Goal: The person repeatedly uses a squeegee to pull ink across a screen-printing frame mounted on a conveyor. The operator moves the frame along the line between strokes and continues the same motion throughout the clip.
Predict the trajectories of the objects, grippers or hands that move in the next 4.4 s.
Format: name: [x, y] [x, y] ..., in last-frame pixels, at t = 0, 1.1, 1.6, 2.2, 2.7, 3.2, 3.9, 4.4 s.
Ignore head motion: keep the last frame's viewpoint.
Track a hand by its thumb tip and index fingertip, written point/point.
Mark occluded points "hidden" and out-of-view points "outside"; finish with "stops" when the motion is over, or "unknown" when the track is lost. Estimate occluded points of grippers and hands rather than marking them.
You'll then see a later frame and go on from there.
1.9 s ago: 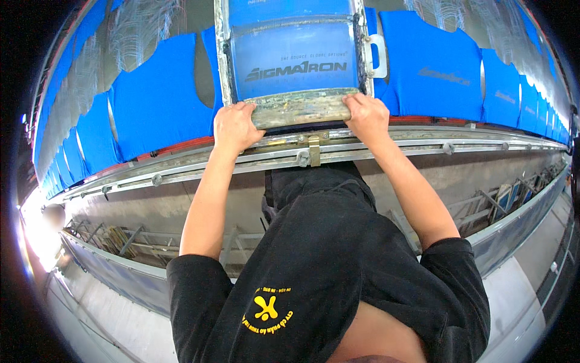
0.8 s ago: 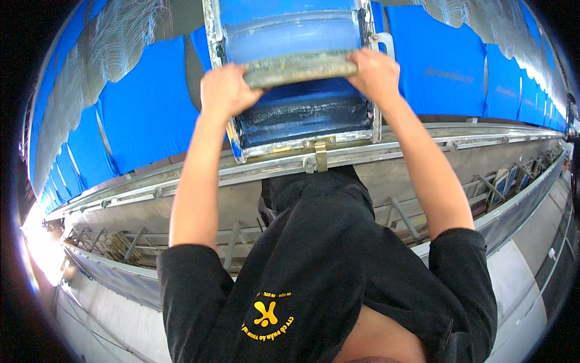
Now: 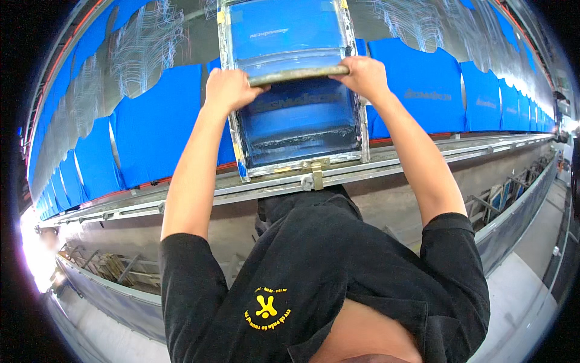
ink-stained wooden squeegee: [298, 76] [307, 140] [302, 145] [173, 173] [161, 175] [149, 127] [165, 177] [151, 111]
metal screen-printing frame with side handle: [292, 70] [292, 70] [288, 71] [154, 109] [148, 113] [159, 109] [159, 105] [156, 108]
left hand: [268, 93]/[244, 88] [270, 156]/[274, 137] [283, 159]/[295, 137] [170, 185]/[172, 166] [158, 187]/[158, 170] [142, 137]/[146, 123] [158, 186]/[160, 172] [147, 118]/[150, 106]
right hand: [332, 81]/[345, 74] [356, 103]/[362, 93] [362, 52]/[364, 50] [218, 81]/[226, 76] [198, 90]/[212, 80] [203, 85]/[213, 83] [202, 83]/[209, 82] [208, 85]/[207, 87]

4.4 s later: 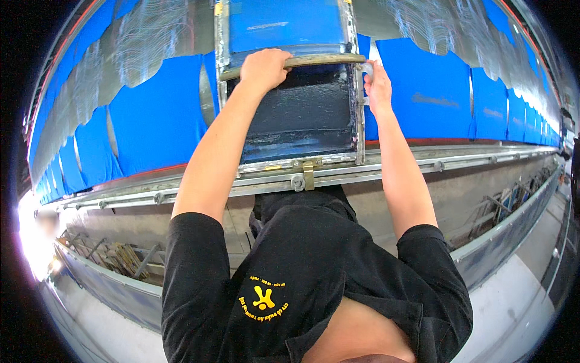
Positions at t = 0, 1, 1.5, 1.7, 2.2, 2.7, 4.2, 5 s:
ink-stained wooden squeegee: [294, 64] [296, 128] [294, 112] [293, 60] [292, 65] [299, 138] [299, 139] [261, 150]
metal screen-printing frame with side handle: [289, 64] [287, 65] [287, 65] [287, 65] [287, 65] [287, 65] [287, 65] [261, 68]
left hand: [288, 69]/[290, 58] [252, 147]/[249, 124] [249, 126]/[245, 108] [258, 74]/[241, 69] [258, 79]/[245, 67] [262, 153]/[253, 137] [262, 157]/[251, 136] [245, 162]/[253, 140]
right hand: [377, 62]/[366, 63] [333, 126]/[334, 124] [333, 113]/[344, 107] [329, 67]/[343, 60] [328, 69]/[336, 59] [338, 139]/[341, 130] [331, 140]/[340, 127] [334, 49]/[341, 44]

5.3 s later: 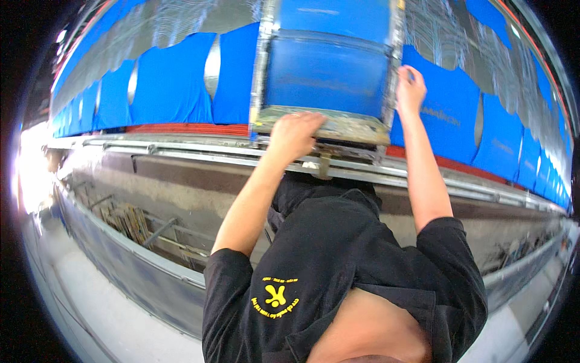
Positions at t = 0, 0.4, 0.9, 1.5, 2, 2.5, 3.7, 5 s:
ink-stained wooden squeegee: [322, 127] [303, 114] [316, 48] [302, 126] [308, 82] [319, 43] [311, 85] [303, 123]
metal screen-printing frame with side handle: [328, 53] [315, 48] [317, 55] [312, 47] stops
left hand: [309, 135]/[324, 117] [282, 118]/[300, 107] [308, 52]/[317, 41] [288, 138]/[307, 120] [295, 93]/[313, 79] [303, 50]/[307, 36] [270, 90]/[253, 80] [260, 127]/[253, 112]
right hand: [403, 68]/[406, 68] [385, 60]/[391, 61] [390, 62]/[391, 65] [390, 55]/[387, 58] [395, 56]/[389, 60] [401, 58]/[398, 59] [350, 98]/[363, 93] [344, 134]/[353, 128]

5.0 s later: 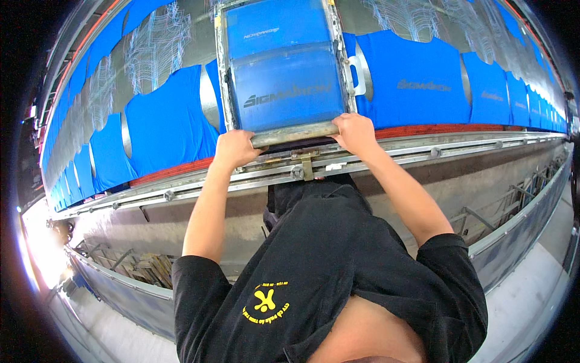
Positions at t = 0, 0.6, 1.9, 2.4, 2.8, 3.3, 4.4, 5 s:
ink-stained wooden squeegee: [295, 135] [290, 66] [296, 139] [250, 147] [197, 159] [191, 156] [178, 93] [194, 163]
metal screen-printing frame with side handle: [283, 67] [283, 67] [283, 73] [236, 74] [175, 96] [174, 94] [186, 98] [183, 95]
left hand: [260, 149]/[250, 138] [260, 78]/[243, 74] [289, 150]/[296, 129] [240, 160]/[249, 137] [181, 174]/[185, 154] [177, 171]/[181, 153] [177, 101]/[178, 91] [193, 182]/[190, 162]
right hand: [332, 134]/[339, 127] [322, 64]/[330, 56] [357, 57]/[360, 54] [311, 48]/[320, 44] [225, 75]/[236, 69] [224, 78]/[235, 70] [240, 64]/[239, 68] [241, 61]/[236, 71]

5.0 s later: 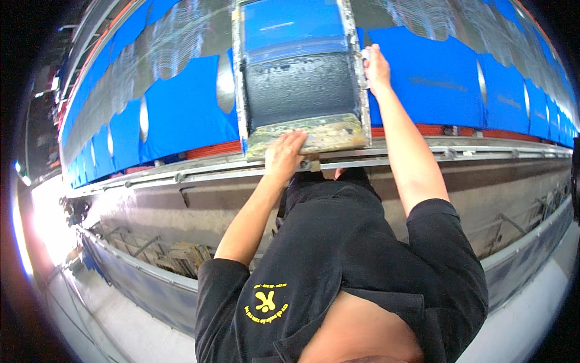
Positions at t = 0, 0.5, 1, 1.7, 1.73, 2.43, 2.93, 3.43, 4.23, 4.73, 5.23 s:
ink-stained wooden squeegee: [306, 136] [287, 91] [283, 54] [267, 36] [262, 31] [233, 55] [229, 93] [249, 79] [299, 48] stops
left hand: [300, 157]/[303, 134] [284, 102]/[285, 87] [286, 59]/[281, 52] [273, 46]/[259, 48] [270, 39]/[256, 42] [243, 46]/[231, 51] [233, 95]/[223, 96] [254, 82]/[244, 84] [296, 53]/[290, 47] [289, 61]/[286, 53] [273, 63]/[254, 60]
right hand: [375, 45]/[361, 52] [381, 46]/[365, 49] [386, 49]/[373, 52] [378, 47]/[365, 51] [379, 47]/[365, 51] [377, 47]/[367, 61] [369, 44]/[358, 52] [371, 46]/[360, 51] [378, 51]/[368, 54] [377, 50]/[368, 53] [327, 55]/[337, 44]

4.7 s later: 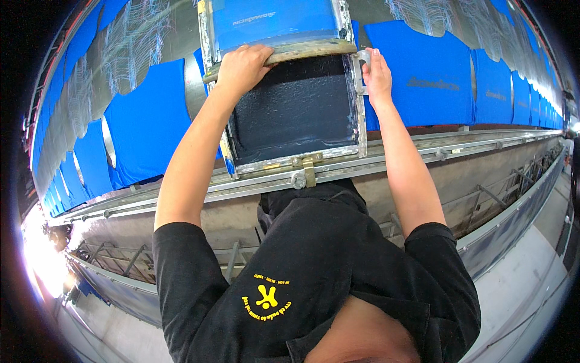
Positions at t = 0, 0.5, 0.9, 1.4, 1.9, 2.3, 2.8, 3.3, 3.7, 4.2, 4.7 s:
ink-stained wooden squeegee: [281, 54] [283, 52] [292, 102] [293, 108] [284, 46] [295, 121] [291, 114] [284, 55] [295, 125] [295, 139] [240, 152]
metal screen-printing frame with side handle: [283, 60] [280, 58] [280, 58] [280, 58] [280, 58] [280, 58] [280, 58] [280, 58] [280, 58] [283, 64] [219, 69]
left hand: [272, 63]/[267, 53] [252, 66]/[228, 63] [252, 125]/[243, 109] [250, 125]/[237, 118] [251, 62]/[232, 56] [253, 140]/[245, 125] [256, 129]/[237, 124] [252, 71]/[233, 65] [252, 144]/[247, 128] [282, 153]/[287, 133] [233, 165]/[230, 148]
right hand: [375, 50]/[362, 50] [318, 55]/[330, 41] [336, 102]/[337, 92] [335, 107]/[344, 98] [318, 47]/[333, 38] [340, 118]/[340, 108] [329, 114]/[344, 106] [319, 55]/[332, 45] [341, 125]/[341, 114] [365, 54]/[368, 52] [308, 33]/[317, 27]

